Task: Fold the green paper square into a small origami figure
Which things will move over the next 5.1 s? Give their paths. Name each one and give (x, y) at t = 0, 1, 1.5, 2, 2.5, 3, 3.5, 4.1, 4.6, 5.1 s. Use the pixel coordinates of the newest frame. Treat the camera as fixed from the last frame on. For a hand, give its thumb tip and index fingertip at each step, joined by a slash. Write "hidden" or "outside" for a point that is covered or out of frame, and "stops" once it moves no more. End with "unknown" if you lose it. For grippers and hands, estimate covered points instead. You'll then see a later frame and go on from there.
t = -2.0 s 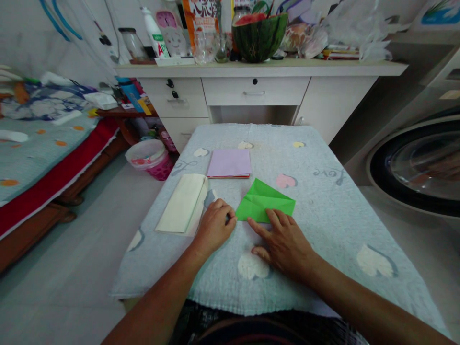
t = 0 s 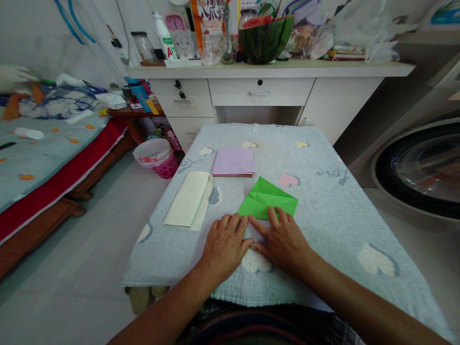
left hand: (250, 240)/(250, 220) (249, 238)/(248, 220) (260, 237)/(260, 219) (264, 236)/(267, 217) stops
right hand: (250, 243)/(250, 214) (293, 246)/(288, 224) (286, 212)/(287, 216) (286, 213)/(286, 208) (285, 210)/(284, 201) (285, 214)/(284, 205) stops

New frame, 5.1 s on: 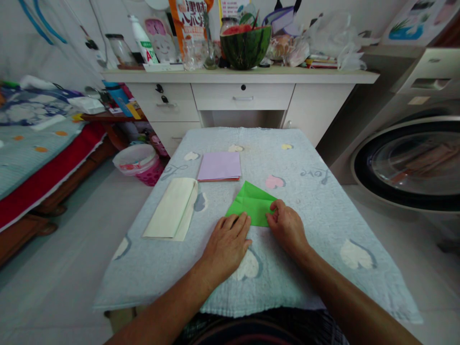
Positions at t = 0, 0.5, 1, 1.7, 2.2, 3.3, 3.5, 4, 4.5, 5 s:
green origami paper: (252, 205) (254, 204) (254, 203) (255, 204) (255, 206) (256, 207) (256, 206) (255, 193) stops
right hand: (271, 214)/(271, 210) (264, 217)/(259, 219) (263, 229)/(254, 226) (245, 242)/(239, 224) (265, 247)/(260, 232) (287, 243)/(284, 241) (281, 212)/(276, 202) (273, 196)/(274, 199) (269, 199)/(273, 199) (278, 197)/(282, 175)

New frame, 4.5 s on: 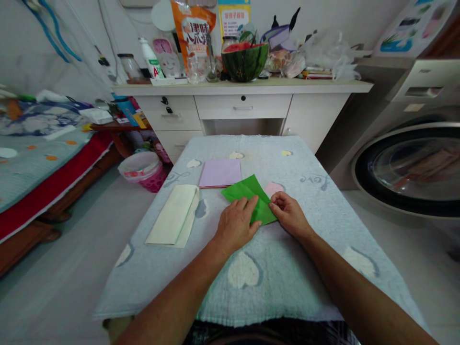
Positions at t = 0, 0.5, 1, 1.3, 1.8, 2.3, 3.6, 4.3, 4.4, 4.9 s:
green origami paper: (251, 198) (253, 197) (250, 204) (250, 196) (256, 205) (255, 205) (252, 208) stops
left hand: (259, 222)/(257, 199) (236, 218)/(248, 202) (232, 221)/(240, 197) (234, 219)/(243, 204) (237, 221)/(244, 219) (234, 222)/(234, 221) (233, 228)/(230, 228) (231, 224)/(230, 227) stops
right hand: (268, 205)/(272, 205) (278, 203)/(281, 181) (265, 225)/(249, 204) (262, 215)/(250, 209) (262, 228)/(245, 217) (260, 227)/(251, 227) (259, 219)/(261, 216) (261, 215)/(262, 204) stops

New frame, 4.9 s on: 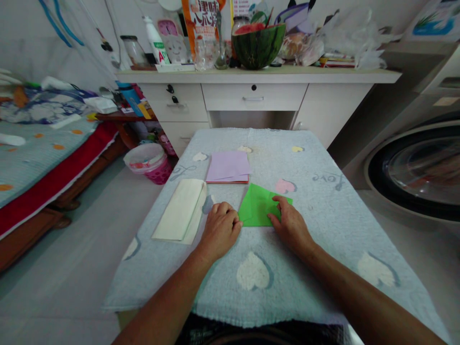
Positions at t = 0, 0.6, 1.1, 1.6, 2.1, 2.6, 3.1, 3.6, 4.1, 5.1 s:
left hand: (240, 222)/(238, 225) (240, 222)/(238, 225) (240, 222)/(237, 225) (235, 229)/(235, 225) (234, 224)/(235, 225) (226, 224)/(230, 220) (233, 219)/(232, 216) (233, 222)/(233, 217) (229, 220)/(232, 216) (233, 224)/(233, 216)
right hand: (272, 214)/(272, 200) (266, 219)/(263, 224) (257, 231)/(248, 227) (255, 235)/(246, 227) (254, 237)/(246, 226) (250, 249)/(242, 228) (249, 250)/(242, 228) (248, 250)/(241, 226) (247, 252)/(240, 229) (261, 251)/(254, 229)

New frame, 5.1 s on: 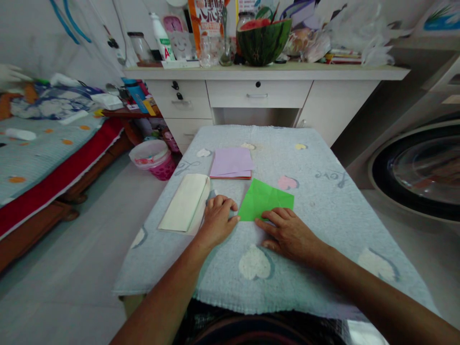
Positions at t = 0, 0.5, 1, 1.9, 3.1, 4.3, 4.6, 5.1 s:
green origami paper: (264, 201) (265, 201) (266, 200) (266, 201) (268, 202) (277, 194) (275, 191) (271, 192)
left hand: (236, 218)/(236, 210) (241, 219)/(255, 217) (252, 227)/(255, 222) (249, 230)/(258, 221) (253, 225)/(253, 228) (256, 225)/(267, 225) (256, 223)/(269, 219) (254, 219)/(267, 214)
right hand: (263, 244)/(256, 223) (266, 244)/(260, 223) (267, 245)/(260, 222) (292, 248)/(280, 221) (293, 211)/(289, 213) (296, 196)/(294, 182) (294, 197)/(286, 188) (291, 205)/(288, 185)

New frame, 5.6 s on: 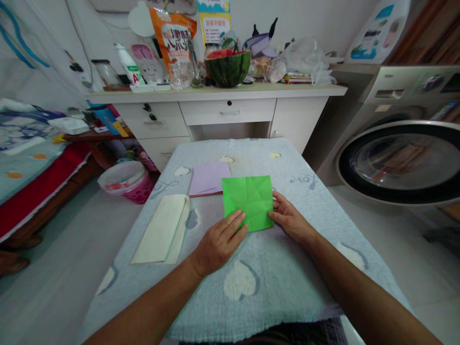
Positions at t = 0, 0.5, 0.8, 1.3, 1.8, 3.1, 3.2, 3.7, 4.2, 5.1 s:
green origami paper: (248, 203) (246, 203) (247, 213) (245, 217) (246, 216) stops
left hand: (239, 235)/(248, 229) (241, 235)/(245, 232) (243, 240)/(247, 239) (250, 241)/(249, 242) (249, 238)/(252, 236) (241, 227)/(240, 216) (240, 226)/(238, 215) (236, 223)/(236, 212) (236, 223)/(236, 212) (235, 223)/(234, 208)
right hand: (269, 214)/(265, 193) (269, 211)/(266, 192) (266, 212)/(264, 194) (272, 212)/(266, 205) (278, 233)/(269, 223) (273, 227)/(272, 230) stops

